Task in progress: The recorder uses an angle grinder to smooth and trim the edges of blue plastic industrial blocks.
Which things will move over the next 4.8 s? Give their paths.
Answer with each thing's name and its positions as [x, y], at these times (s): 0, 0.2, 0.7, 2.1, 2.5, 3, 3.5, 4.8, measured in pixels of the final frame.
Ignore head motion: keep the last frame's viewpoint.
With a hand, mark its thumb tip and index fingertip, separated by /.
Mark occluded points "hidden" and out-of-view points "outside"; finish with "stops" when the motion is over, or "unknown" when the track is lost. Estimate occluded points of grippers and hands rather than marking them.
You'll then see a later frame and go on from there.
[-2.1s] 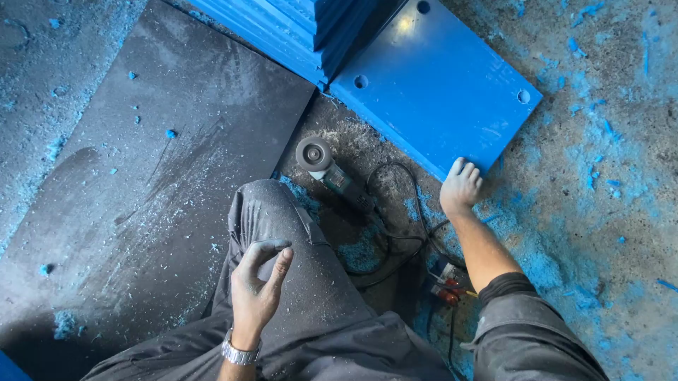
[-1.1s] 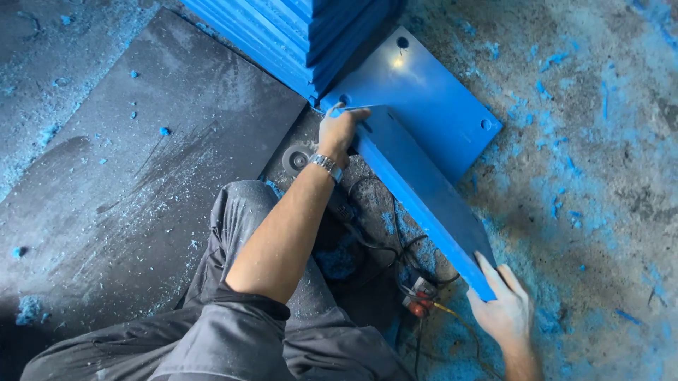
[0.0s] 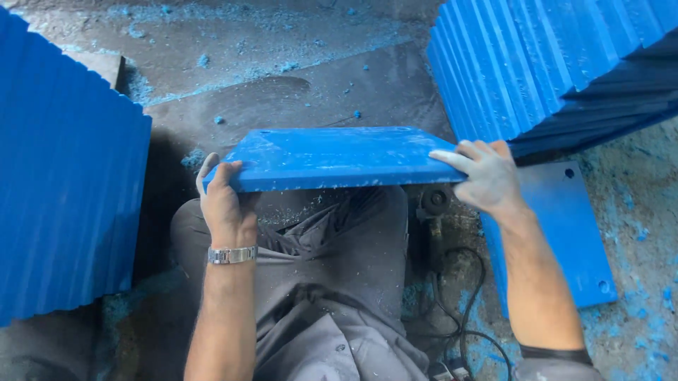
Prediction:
blue plastic plate with corner holes: [341, 157] [306, 163] [297, 154] [307, 128] [311, 131] [305, 129] [303, 144] [306, 146]
grey angle grinder: [435, 224] [435, 224] [435, 224] [444, 229] [450, 228] [462, 236] [462, 205] [448, 179]
left hand: [236, 165]/[213, 153] [214, 172]/[192, 169] [337, 160]/[323, 120] [342, 141]/[319, 117] [340, 137]/[313, 121] [339, 131]/[311, 120] [332, 157]/[309, 148] [328, 161]/[309, 146]
right hand: [462, 182]/[434, 155] [410, 173]/[386, 148] [403, 152]/[387, 135] [433, 237]/[433, 234] [446, 242]/[433, 232] [453, 253]/[443, 239] [448, 220]/[455, 201] [426, 193]/[445, 175]

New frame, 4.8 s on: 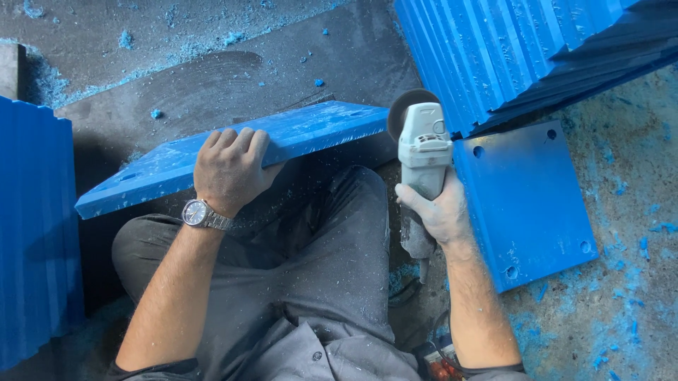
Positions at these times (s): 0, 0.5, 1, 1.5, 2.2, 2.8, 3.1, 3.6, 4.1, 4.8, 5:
blue plastic plate with corner holes: [254, 146] [249, 140] [242, 145] [232, 151] [230, 148] [230, 150] [230, 151] [226, 153] [219, 160] stops
grey angle grinder: [423, 171] [406, 175] [397, 177] [368, 180] [348, 177] [388, 177] [272, 208] [302, 192] [278, 215] [210, 225] [196, 238]
left hand: [284, 161]/[257, 146] [284, 159]/[258, 145] [280, 158]/[256, 142] [189, 187]/[142, 180] [148, 191]/[96, 179] [151, 190]/[97, 179] [152, 189]/[99, 177] [144, 194]/[99, 181] [139, 196]/[93, 182] [143, 195]/[90, 183] [141, 197]/[88, 183]
right hand: [400, 190]/[420, 165] [384, 195]/[402, 170] [373, 193]/[390, 167] [345, 197]/[361, 169] [324, 198]/[342, 166] [364, 191]/[378, 172] [252, 240]/[281, 195] [278, 222]/[298, 186] [255, 244]/[275, 208] [183, 270]/[210, 219] [174, 279]/[202, 226]

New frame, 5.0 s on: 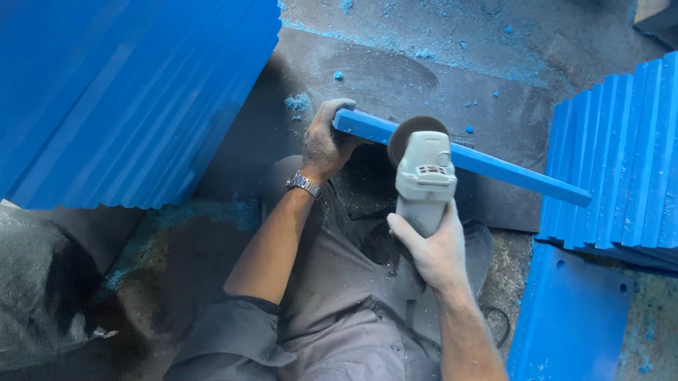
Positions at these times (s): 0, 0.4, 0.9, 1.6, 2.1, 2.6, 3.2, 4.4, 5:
blue plastic plate with corner holes: [458, 157] [453, 156] [457, 160] [457, 159] [445, 165] [480, 153] [537, 122] [523, 191] [538, 199]
grey angle grinder: [424, 199] [413, 198] [384, 192] [393, 210] [584, 287] [586, 337] [580, 354] [606, 341] [644, 327]
left hand: [369, 137]/[349, 103] [367, 135]/[348, 102] [364, 134]/[351, 106] [371, 142]/[357, 112] [367, 149]/[364, 127] [403, 129]/[400, 106] [631, 154]/outside [468, 185]/[467, 156] [476, 197]/[479, 163]
right hand: [395, 218]/[420, 192] [378, 222]/[410, 189] [354, 219]/[384, 189] [379, 226]/[386, 202] [591, 285]/[567, 273] [597, 337]/[575, 320] [570, 358]/[572, 338] [600, 355]/[584, 325] [626, 327]/[634, 312]

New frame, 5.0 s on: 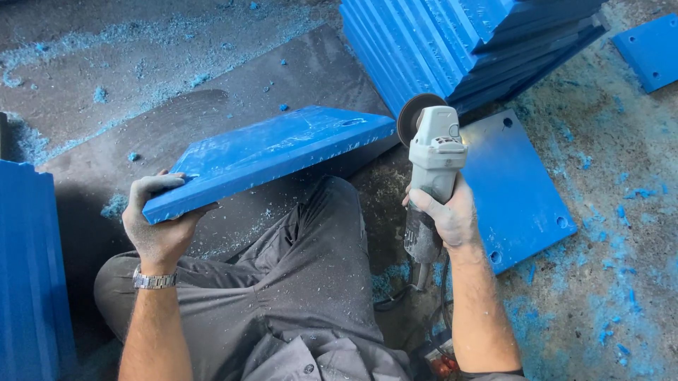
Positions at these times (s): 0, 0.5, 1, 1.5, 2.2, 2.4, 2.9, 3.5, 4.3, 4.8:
blue plastic plate with corner holes: [273, 151] [268, 151] [269, 149] [265, 147] [255, 149] [240, 158] [234, 164] [223, 169] [235, 164] [253, 170]
grey angle grinder: [431, 178] [421, 177] [414, 181] [373, 192] [279, 227] [331, 211] [220, 259] [204, 266] [247, 264] [472, 218]
left hand: [217, 200]/[176, 179] [217, 199]/[174, 180] [211, 198]/[166, 178] [213, 196]/[167, 176] [201, 197]/[161, 181] [195, 201]/[151, 184] [191, 203]/[149, 187] [182, 206]/[149, 189] [188, 214]/[158, 195] [195, 219]/[168, 202]
right hand: [413, 193]/[424, 167] [402, 198]/[414, 170] [391, 201]/[401, 175] [349, 225]/[367, 181] [264, 270]/[281, 220] [306, 245]/[323, 207] [210, 304]/[236, 245] [196, 315]/[219, 252] [233, 311]/[252, 257] [459, 223]/[460, 206]

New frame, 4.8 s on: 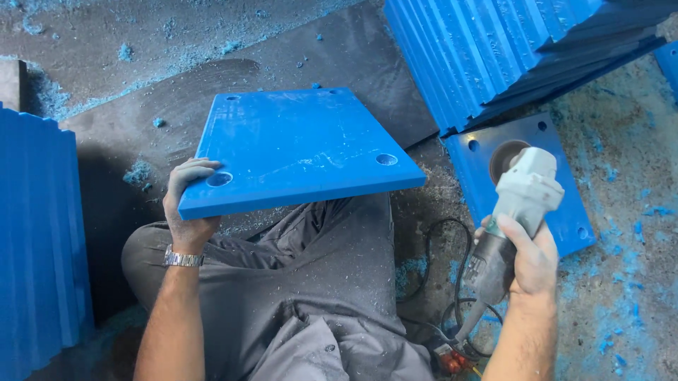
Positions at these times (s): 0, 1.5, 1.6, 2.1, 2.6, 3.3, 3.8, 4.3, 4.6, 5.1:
blue plastic plate with corner holes: [295, 148] [272, 83] [254, 72] [213, 119] [249, 129] [263, 150] [259, 147] [256, 151] [247, 150] [240, 153]
grey angle grinder: [514, 217] [476, 240] [476, 247] [438, 247] [452, 230] [432, 176] [382, 178] [376, 186] [328, 195] [285, 209]
left hand: [232, 192]/[210, 171] [202, 95]/[159, 75] [186, 59]/[140, 28] [335, 73]/[323, 42] [327, 121]/[311, 95] [187, 189]/[105, 187] [183, 188]/[123, 187] [185, 186]/[119, 187] [183, 189]/[121, 184] [168, 190]/[112, 183]
right hand: [501, 221]/[500, 204] [472, 244]/[465, 231] [470, 246]/[463, 233] [433, 248]/[427, 234] [439, 244]/[446, 217] [417, 185]/[428, 165] [363, 199]/[384, 170] [358, 202]/[369, 179] [309, 219]/[327, 187] [263, 241]/[282, 203]

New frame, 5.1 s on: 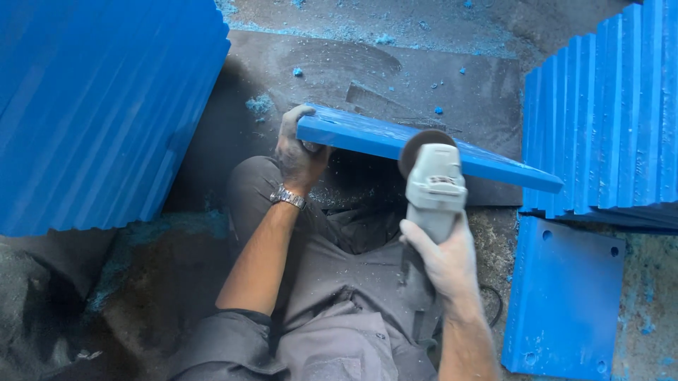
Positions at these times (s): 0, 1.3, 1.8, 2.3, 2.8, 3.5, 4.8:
blue plastic plate with corner holes: [413, 143] [409, 146] [419, 151] [421, 159] [407, 164] [503, 98] [510, 131]
grey angle grinder: [432, 212] [399, 224] [338, 217] [465, 257] [579, 316] [545, 330] [512, 313]
left hand: [332, 137]/[307, 108] [341, 142]/[305, 110] [339, 147]/[315, 121] [342, 143]/[326, 123] [333, 150]/[312, 123] [561, 61]/[559, 36] [448, 117]/[458, 78]
right hand: [401, 227]/[425, 204] [369, 247]/[395, 213] [324, 240]/[339, 210] [451, 268]/[452, 251] [589, 311]/[572, 296] [549, 325]/[539, 310] [499, 323]/[514, 303]

